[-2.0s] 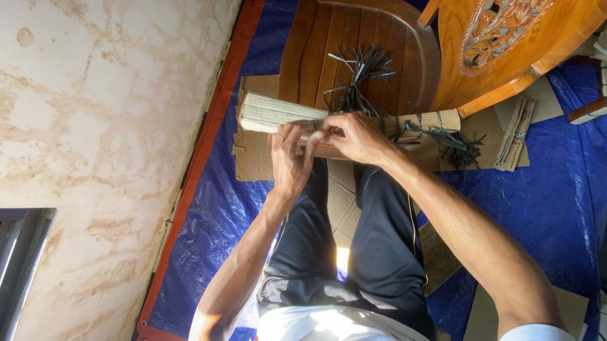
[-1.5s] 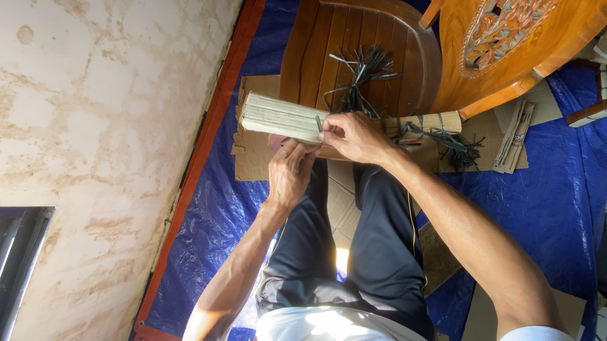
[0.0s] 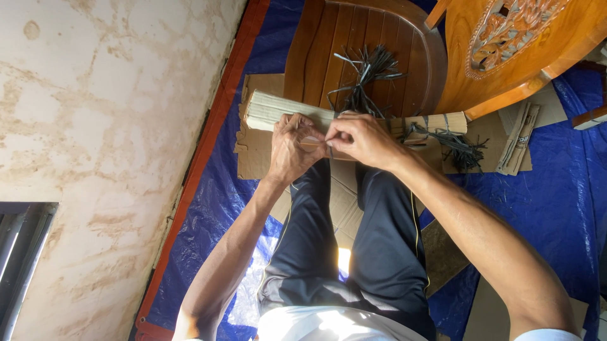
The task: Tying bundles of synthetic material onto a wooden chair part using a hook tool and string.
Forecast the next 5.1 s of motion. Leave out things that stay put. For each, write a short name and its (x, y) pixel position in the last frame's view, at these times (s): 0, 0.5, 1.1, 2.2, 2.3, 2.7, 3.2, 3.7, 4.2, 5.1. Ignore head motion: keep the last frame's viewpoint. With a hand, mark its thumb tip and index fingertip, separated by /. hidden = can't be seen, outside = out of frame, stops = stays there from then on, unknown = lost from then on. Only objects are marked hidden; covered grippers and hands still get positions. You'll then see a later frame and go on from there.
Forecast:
bundle of dark grey plastic strings: (361, 81) (361, 81) (361, 81) (361, 81) (361, 81) (361, 81) (361, 78) (355, 78) (373, 51) (371, 54)
left hand: (325, 150)/(323, 139) (319, 146)/(318, 137) (321, 139)/(326, 132) (321, 140)/(319, 135) (320, 142)/(318, 137) (314, 142)/(317, 134) (305, 96)/(300, 91) (304, 102)/(302, 93) (336, 91)/(320, 61) (345, 100)/(328, 76)
right hand: (332, 146)/(333, 144) (336, 137)/(332, 133) (333, 140)/(334, 136) (341, 137)/(344, 136) (343, 137)/(347, 136) (345, 135)/(349, 133) (371, 92)/(364, 83) (353, 76)/(353, 79) (370, 63)/(368, 50) (371, 81)/(367, 52)

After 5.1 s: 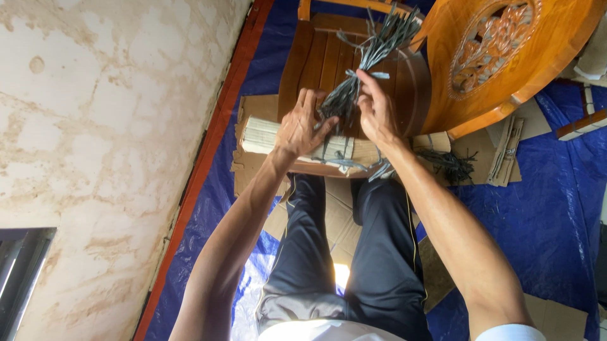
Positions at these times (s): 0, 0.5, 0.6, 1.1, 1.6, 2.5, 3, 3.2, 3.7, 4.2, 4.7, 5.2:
bundle of dark grey plastic strings: (361, 74) (360, 76) (362, 75) (373, 71) (383, 70) (365, 93) (359, 94) stops
single grey plastic string: hidden hidden hidden hidden (319, 89) (273, 67) (276, 77) stops
left hand: (339, 117)/(322, 96) (332, 118)/(327, 107) (329, 117)/(329, 111) (325, 119)/(326, 116) (297, 100)/(300, 104) (272, 86)/(274, 94) stops
right hand: (362, 99)/(358, 72) (359, 103)/(356, 72) (358, 104)/(358, 71) (361, 98)/(375, 66) (372, 92)/(391, 62) (373, 93)/(383, 68) (371, 91)/(368, 81) (369, 90)/(365, 84) stops

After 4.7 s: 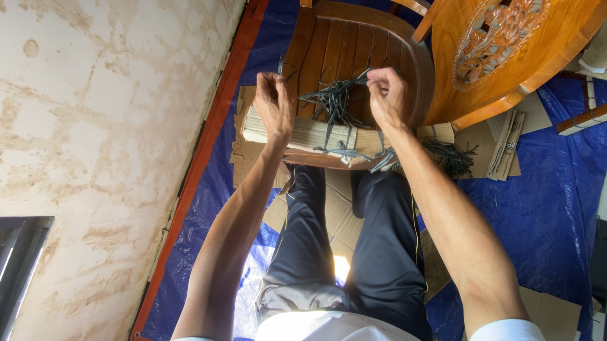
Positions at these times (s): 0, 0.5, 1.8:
left hand: (277, 76)/(280, 84) (278, 75)/(281, 83) (300, 165)/(296, 150)
right hand: (373, 80)/(368, 76) (373, 81)/(367, 77) (335, 114)/(330, 119)

